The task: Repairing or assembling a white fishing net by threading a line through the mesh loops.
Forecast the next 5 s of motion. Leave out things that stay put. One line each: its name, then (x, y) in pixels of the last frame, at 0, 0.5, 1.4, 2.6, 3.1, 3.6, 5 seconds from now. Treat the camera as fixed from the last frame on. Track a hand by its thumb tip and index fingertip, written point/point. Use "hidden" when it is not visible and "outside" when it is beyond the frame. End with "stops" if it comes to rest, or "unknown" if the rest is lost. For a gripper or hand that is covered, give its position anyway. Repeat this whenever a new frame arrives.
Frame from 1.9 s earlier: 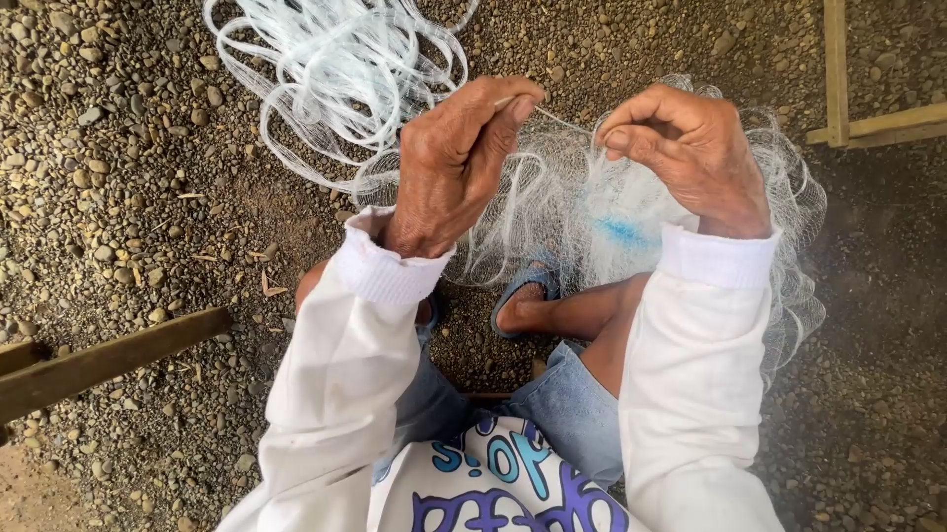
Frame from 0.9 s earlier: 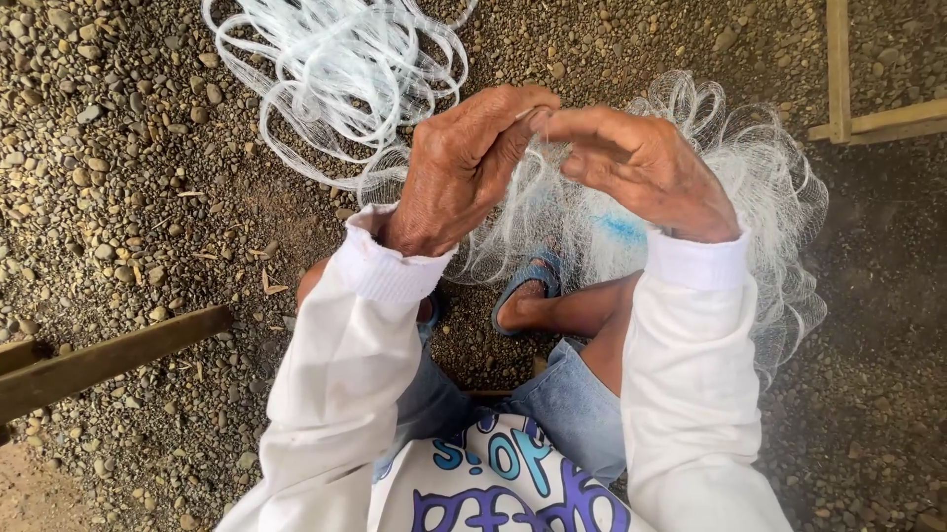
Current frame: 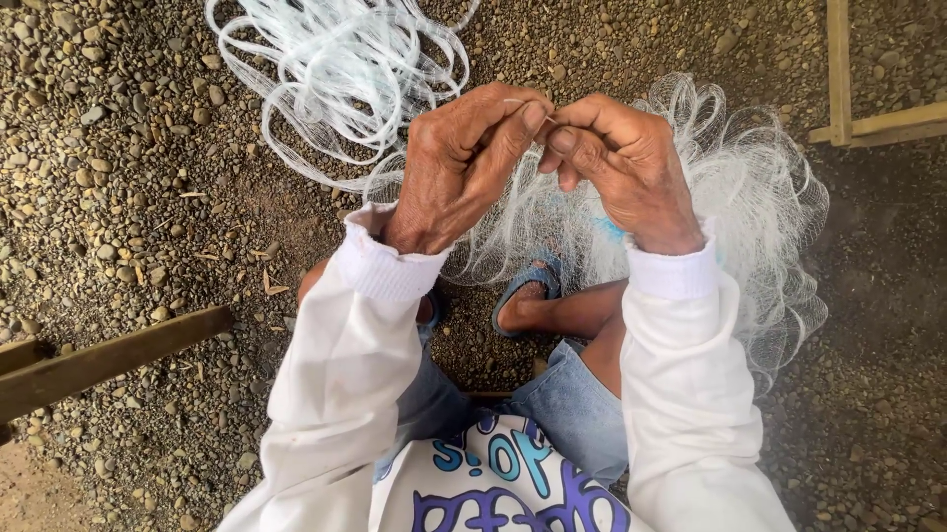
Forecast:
white mesh fishing net: (595, 214) (596, 212) (612, 205) (604, 208) (600, 208) (592, 220) (592, 219)
thin clear nylon line: (545, 112) (555, 100) (610, 71) (554, 101) (561, 90) (550, 102) (548, 104)
left hand: (535, 113)/(551, 111) (538, 111)/(561, 104) (538, 132)/(539, 148) (512, 87)/(514, 104) (518, 96)/(523, 99) (534, 106)/(547, 97) (540, 115)/(553, 111)
right hand: (556, 139)/(543, 140) (573, 117)/(564, 112) (620, 88)/(615, 82) (588, 112)/(584, 112) (605, 99)/(595, 101) (568, 108)/(565, 101) (556, 130)/(544, 122)

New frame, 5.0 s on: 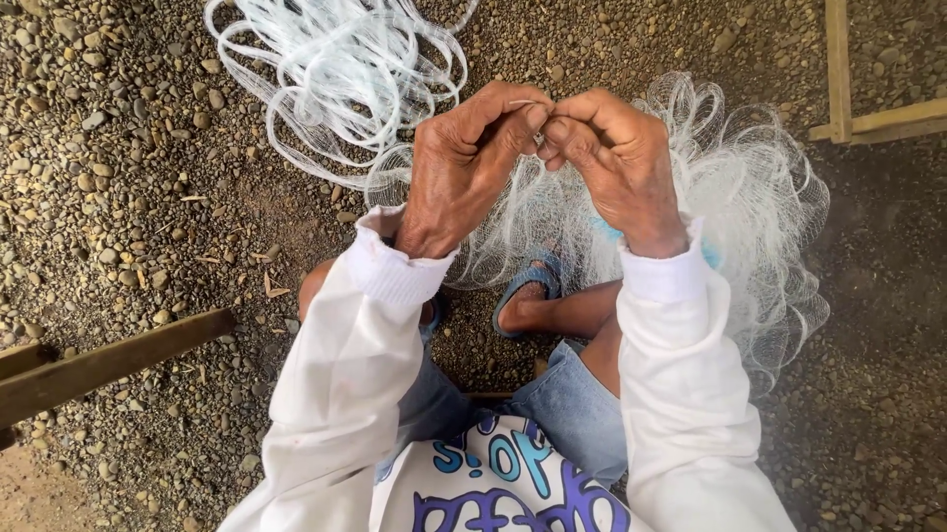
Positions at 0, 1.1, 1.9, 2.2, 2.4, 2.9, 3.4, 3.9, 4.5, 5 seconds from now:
white mesh fishing net: (589, 219) (617, 206) (611, 205) (605, 209) (606, 206) (614, 206) (615, 207) (619, 207) (623, 215) (757, 207)
thin clear nylon line: (545, 105) (611, 79) (583, 94) (588, 82) (602, 74) (571, 89) (565, 105) (566, 116) (558, 124) (563, 124)
left hand: (536, 115)/(549, 112) (551, 144)/(547, 171) (541, 127)/(546, 129) (544, 111)/(550, 128) (539, 109)/(548, 126) (540, 118)/(551, 123) (535, 110)/(540, 106) (538, 118)/(545, 105) (551, 132)/(563, 118) (560, 132)/(576, 121)
right hand: (552, 130)/(541, 123) (614, 105)/(602, 102) (590, 121)/(580, 113) (595, 118)/(579, 115) (603, 110)/(587, 114) (595, 114)/(589, 103) (593, 126)/(587, 124) (590, 129)/(581, 131) (571, 142)/(565, 142) (578, 140)/(571, 139)

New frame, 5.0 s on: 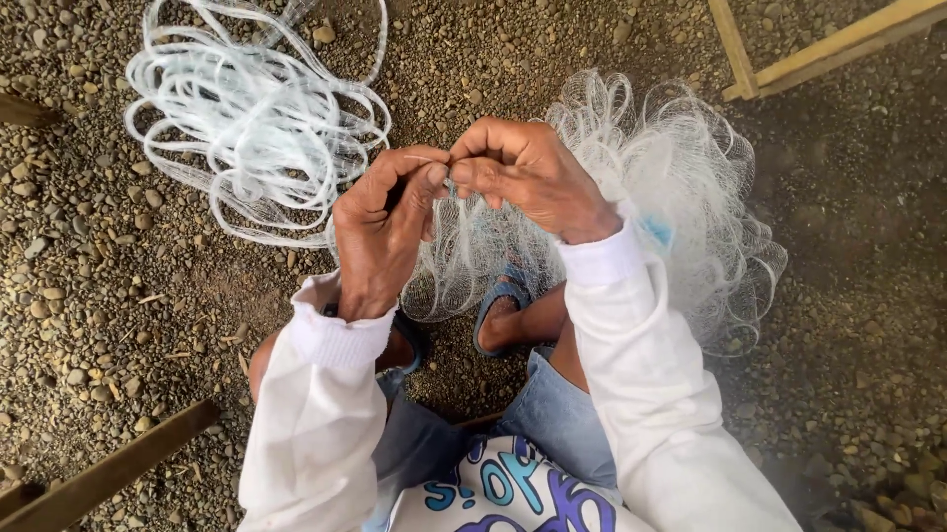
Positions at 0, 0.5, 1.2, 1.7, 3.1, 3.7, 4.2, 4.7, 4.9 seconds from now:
white mesh fishing net: (629, 195) (516, 239) (499, 247) (504, 227) (499, 226) (507, 222) (514, 219) (510, 223) (505, 231)
thin clear nylon line: (438, 161) (416, 160) (433, 160) (436, 156) (471, 94) (492, 86) (506, 89) (469, 134) (436, 158)
left hand: (435, 170)/(447, 157) (383, 165)/(370, 142) (428, 169)/(432, 153) (401, 165)/(432, 153) (412, 157)/(426, 170) (417, 164)/(431, 175) (409, 159)/(423, 172) (404, 153)/(419, 159) (405, 160)/(415, 165)
right hand: (456, 173)/(453, 171) (452, 195)/(453, 188) (433, 191)/(431, 172) (460, 153)/(460, 145) (477, 128)/(471, 130) (492, 116)/(478, 114) (499, 123)/(495, 111) (481, 137)/(475, 122) (461, 155)/(465, 161)

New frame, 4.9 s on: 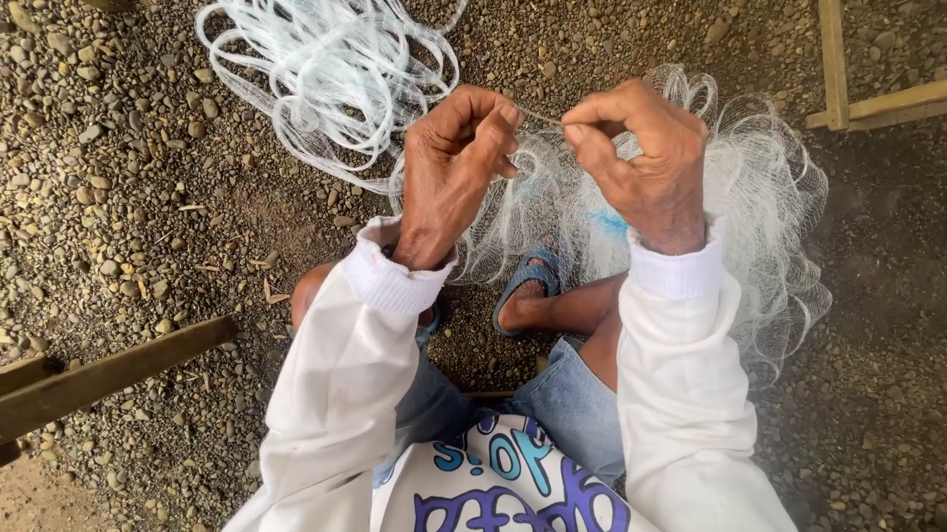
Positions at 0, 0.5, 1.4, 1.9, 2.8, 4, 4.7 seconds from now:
thin clear nylon line: (543, 118) (540, 128) (561, 106) (627, 75) (593, 60) (622, 49) (614, 52)
left hand: (511, 113)/(518, 121) (505, 115)/(514, 131) (534, 128)/(540, 132) (541, 133)/(543, 147) (556, 153)/(558, 176) (552, 145)/(554, 153) (550, 129)/(549, 143)
right hand: (573, 120)/(570, 127) (583, 130)/(573, 137) (551, 124)/(567, 83) (611, 92)/(603, 85) (602, 83)/(588, 83) (626, 76)/(614, 79) (616, 79)/(601, 82)

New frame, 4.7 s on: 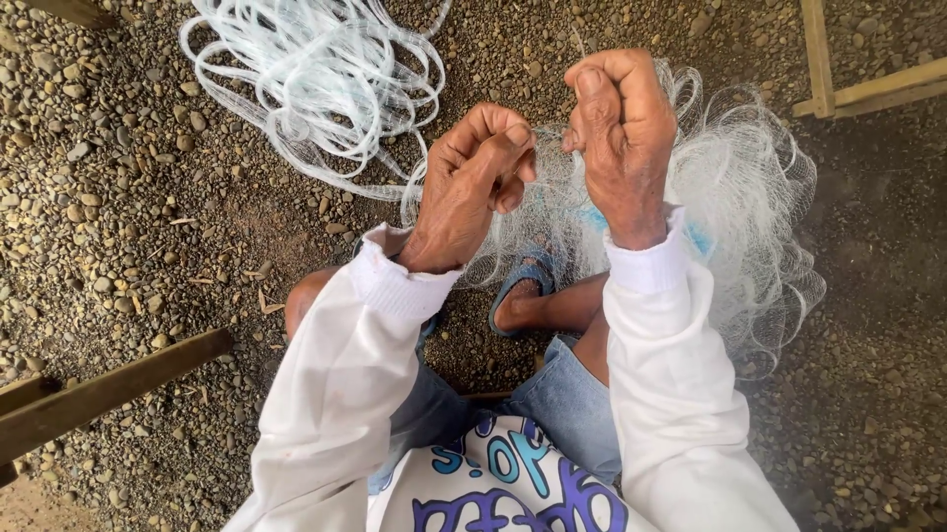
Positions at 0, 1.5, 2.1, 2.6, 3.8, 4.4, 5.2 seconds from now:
white mesh fishing net: (577, 207) (586, 204) (604, 197) (594, 200) (591, 201) (592, 200) (603, 197)
thin clear nylon line: (583, 50) (601, 46) (631, 46) (612, 65) (610, 74) (619, 75) (639, 71)
left hand: (525, 129)/(524, 143) (527, 125)/(528, 141) (509, 112)/(514, 123) (506, 115)/(514, 120) (504, 111)/(512, 110) (512, 118)/(521, 122) (517, 119)/(522, 123)
right hand: (586, 77)/(573, 81) (605, 74)/(582, 81) (625, 76)/(603, 80) (591, 95)/(590, 88) (590, 93)/(589, 93) (599, 85)/(605, 85) (626, 85)/(629, 66)

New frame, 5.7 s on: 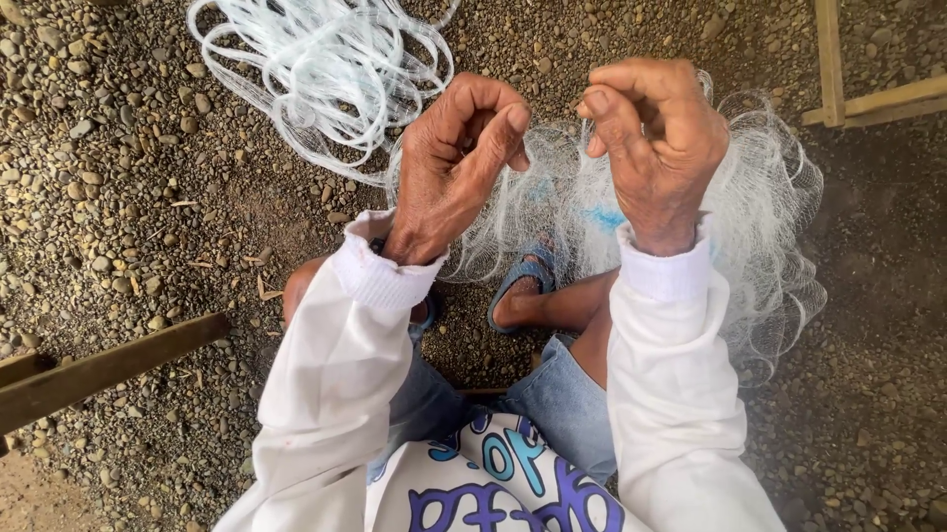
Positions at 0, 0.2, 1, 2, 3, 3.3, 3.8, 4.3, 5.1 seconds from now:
white mesh fishing net: (598, 198) (600, 196) (588, 201) (592, 217) (584, 211) (579, 211) (583, 221) (583, 222) (566, 220)
thin clear nylon line: (583, 93) (585, 89) (577, 59) (533, 131) (539, 99) (543, 104) (522, 121) (520, 122) (502, 118)
left hand: (518, 111)/(523, 125) (515, 112)/(524, 122) (511, 106)/(524, 112) (514, 117)/(526, 111) (536, 130)/(543, 81) (526, 122)/(534, 99) (507, 102)/(519, 87) (486, 83)/(496, 90) (477, 90)/(491, 91)
right hand: (598, 87)/(602, 79) (596, 89)/(602, 76) (580, 89)/(576, 86) (552, 142)/(541, 145) (556, 118)/(551, 113) (551, 126)/(545, 119) (535, 167)/(531, 147) (542, 161)/(541, 153) (516, 160)/(524, 156)

